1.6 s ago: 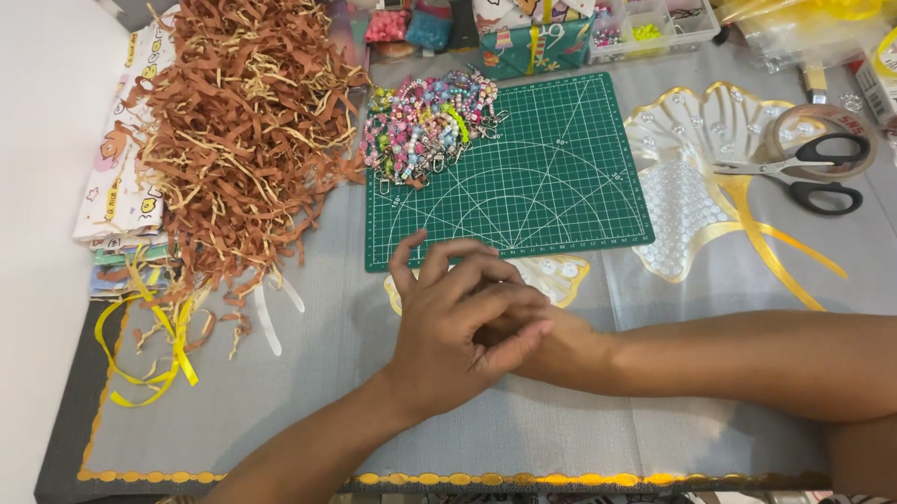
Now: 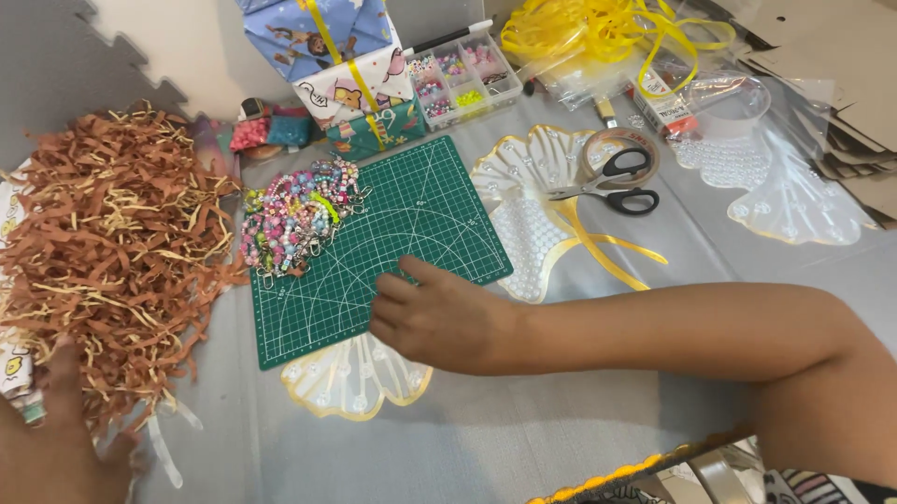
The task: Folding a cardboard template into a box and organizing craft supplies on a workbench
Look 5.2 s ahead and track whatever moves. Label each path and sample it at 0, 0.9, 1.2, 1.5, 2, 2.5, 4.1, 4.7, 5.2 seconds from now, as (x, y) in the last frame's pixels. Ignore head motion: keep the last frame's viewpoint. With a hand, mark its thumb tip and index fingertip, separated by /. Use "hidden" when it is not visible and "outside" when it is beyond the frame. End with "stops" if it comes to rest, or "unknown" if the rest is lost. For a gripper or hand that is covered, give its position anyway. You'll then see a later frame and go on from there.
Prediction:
bundle of yellow ribbons: (589, 31) (589, 31) (589, 31) (589, 31) (571, 18) (586, 12) hidden (490, 227) (485, 240)
right hand: (389, 317)/(401, 325) (603, 116)/(596, 103) (563, 49)/(587, 25) (558, 52)/(594, 16) (567, 40)/(590, 27) (609, 57)/(610, 40) unknown

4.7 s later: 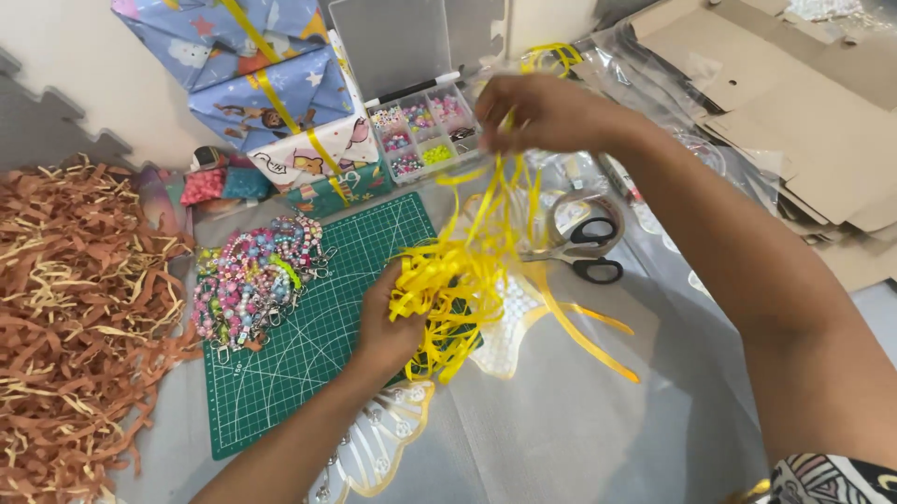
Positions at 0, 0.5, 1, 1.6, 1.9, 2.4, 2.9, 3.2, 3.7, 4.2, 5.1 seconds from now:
bundle of yellow ribbons: (455, 287) (452, 300) (439, 284) (404, 306) (418, 303) (429, 306) (376, 287) (304, 304) (358, 294) (426, 316) (399, 307)
left hand: (434, 298)/(435, 273) (426, 306)/(436, 281) (446, 316)/(398, 263) (398, 299)/(381, 272) (396, 292)/(404, 277) (412, 291)/(423, 291) (357, 276)/(371, 261) (274, 267)/(290, 247) (343, 258)/(340, 223) (427, 304)/(429, 262) (396, 277)/(393, 264)
right hand: (497, 160)/(480, 129) (550, 81)/(540, 83) (485, 212)/(473, 210) (551, 93)/(537, 88) (560, 39)/(577, 25) (569, 5)/(578, 10) (549, 46)/(550, 56) (454, 236)/(450, 201) (430, 326)/(411, 306) (456, 284)/(428, 254) (647, 90)/(626, 92)

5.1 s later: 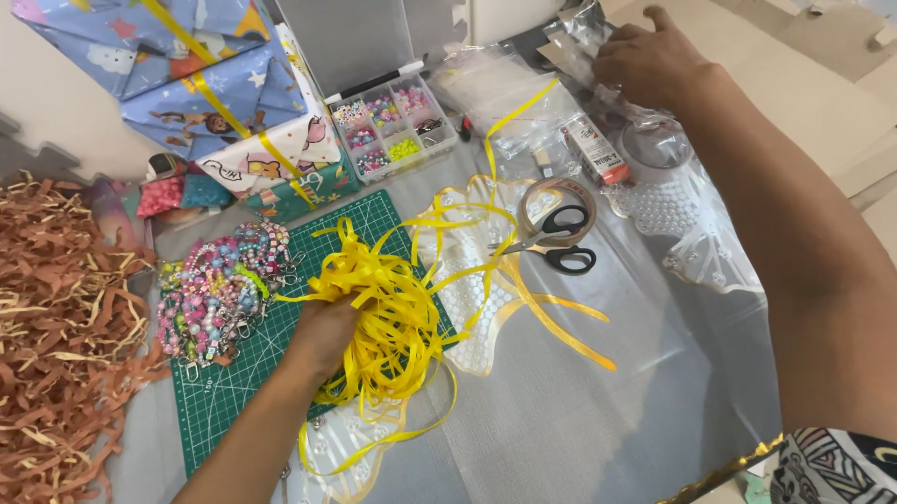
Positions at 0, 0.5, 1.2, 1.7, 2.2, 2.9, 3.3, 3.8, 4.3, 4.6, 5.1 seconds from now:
crumpled clear plastic bag: (589, 53) (611, 52) (585, 54) (580, 52) (557, 36) hidden hidden hidden hidden hidden hidden
left hand: (376, 289)/(373, 274) (373, 294)/(368, 276) (378, 290)/(380, 277) (381, 287)/(387, 273) (385, 290)/(389, 270) (390, 293)/(397, 268) (389, 286)/(392, 269) (385, 315)/(388, 285) (390, 301)/(394, 277) (392, 297)/(397, 281) (390, 293)/(395, 278)
right hand: (622, 79)/(601, 81) (647, 10)/(650, 30) (583, 86)/(627, 65) (583, 109)/(618, 94) (547, 50)/(565, 37) (503, 170)/(468, 145) (482, 113)/(479, 115) (452, 250)/(434, 237) (488, 156)/(486, 128) (510, 142)/(528, 87) (551, 156)/(575, 124)

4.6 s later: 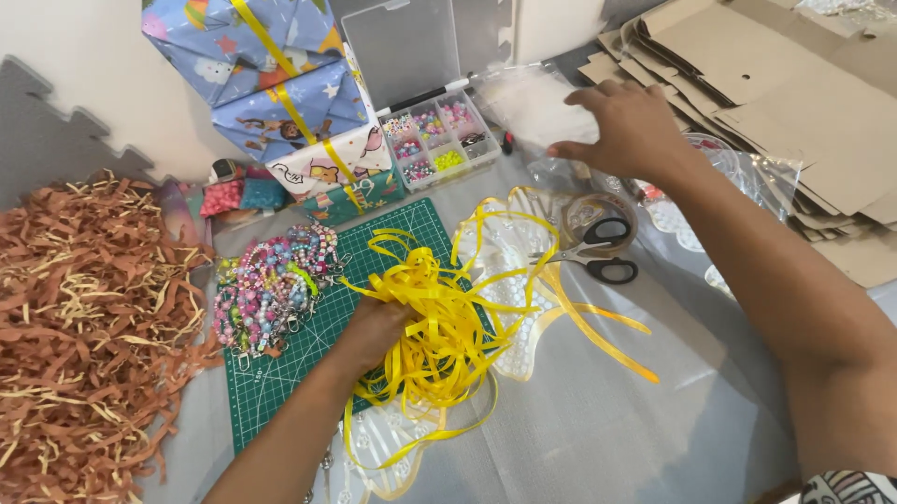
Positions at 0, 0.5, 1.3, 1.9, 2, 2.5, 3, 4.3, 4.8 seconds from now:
black-handled scissors: (593, 253) (593, 253) (593, 253) (593, 253) (593, 253) (593, 253) (593, 253) (590, 256) (541, 272)
brown tape roll: (598, 224) (598, 224) (598, 224) (598, 224) (598, 224) (598, 224) (598, 224) (586, 223) (547, 240)
left hand: (431, 299)/(434, 284) (430, 294)/(433, 281) (430, 296)/(433, 283) (428, 294)/(434, 284) (427, 295)/(433, 287) (431, 298)/(436, 290) (428, 297)/(434, 289) (424, 292)/(421, 271) (412, 284)/(416, 265)
right hand: (549, 154)/(568, 102) (589, 168)/(614, 138) (618, 110)/(605, 70) (585, 87)/(608, 72) (580, 88)/(610, 73) (556, 109)/(590, 88) (598, 121)/(620, 108) (588, 213)/(595, 189) (566, 187)/(585, 167)

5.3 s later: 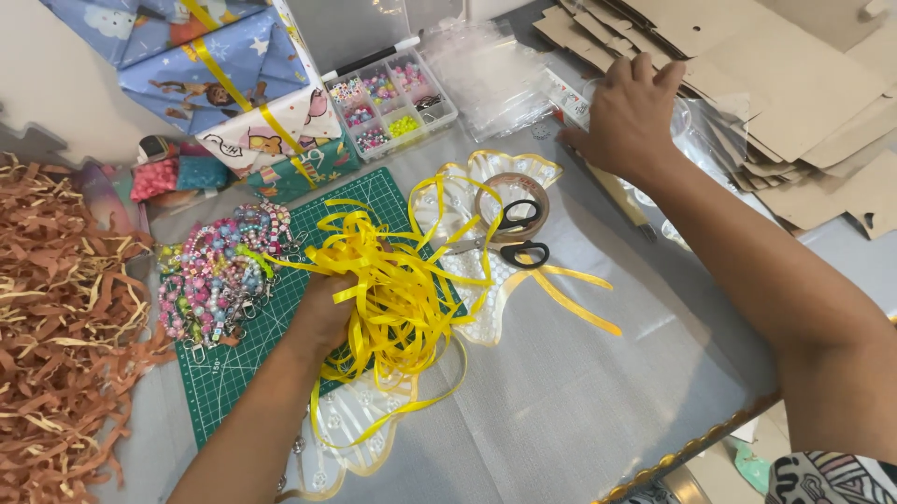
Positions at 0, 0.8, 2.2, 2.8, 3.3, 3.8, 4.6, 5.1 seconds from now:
orange and white blade box: (568, 98) (612, 168) (562, 164) stops
beige utility knife: (614, 192) (608, 208) (567, 212) stops
clear tape roll: (646, 120) (630, 128) (642, 150) stops
flat clear plastic bag: (708, 133) hidden (706, 259) (689, 260) (645, 217) (627, 41) (554, 28) hidden
left hand: (381, 264)/(387, 249) (380, 265)/(386, 248) (382, 266)/(387, 250) (380, 267)/(388, 248) (383, 265)/(389, 245) (382, 265)/(387, 247) (391, 279)/(392, 257) (398, 267)/(394, 245)
right hand: (555, 135)/(611, 100) (593, 199)/(645, 171) (651, 243)/(640, 232) (666, 259)/(669, 255) (610, 210)/(605, 206) outside/(652, 10) (552, 21)/(551, 21) (490, 78)/(481, 35)

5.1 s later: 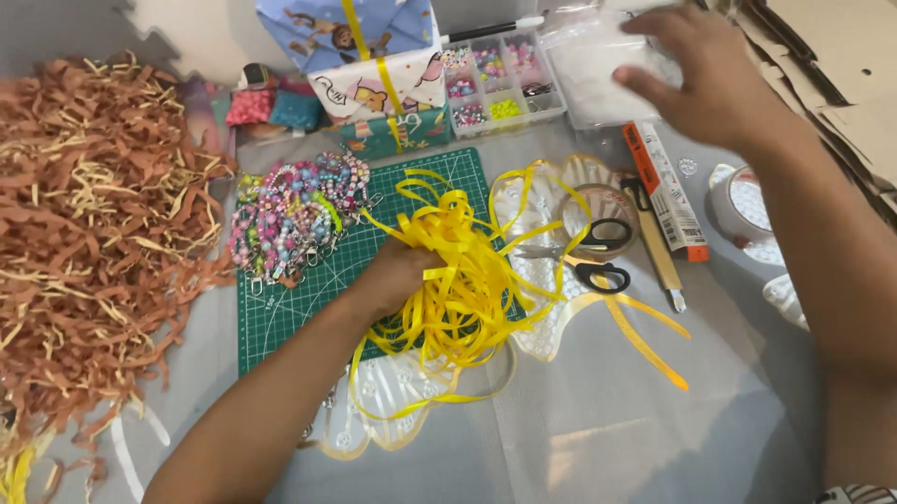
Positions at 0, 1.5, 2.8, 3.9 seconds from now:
bundle of yellow ribbons: (455, 280) (478, 324) (693, 182) (556, 255)
left hand: (460, 257)/(460, 233) (441, 334)/(452, 282) (498, 291)/(481, 264) (483, 250)/(504, 240)
right hand: (617, 85)/(620, 34) (503, 341)/(469, 280) (654, 169)/(633, 114) (550, 241)/(505, 215)

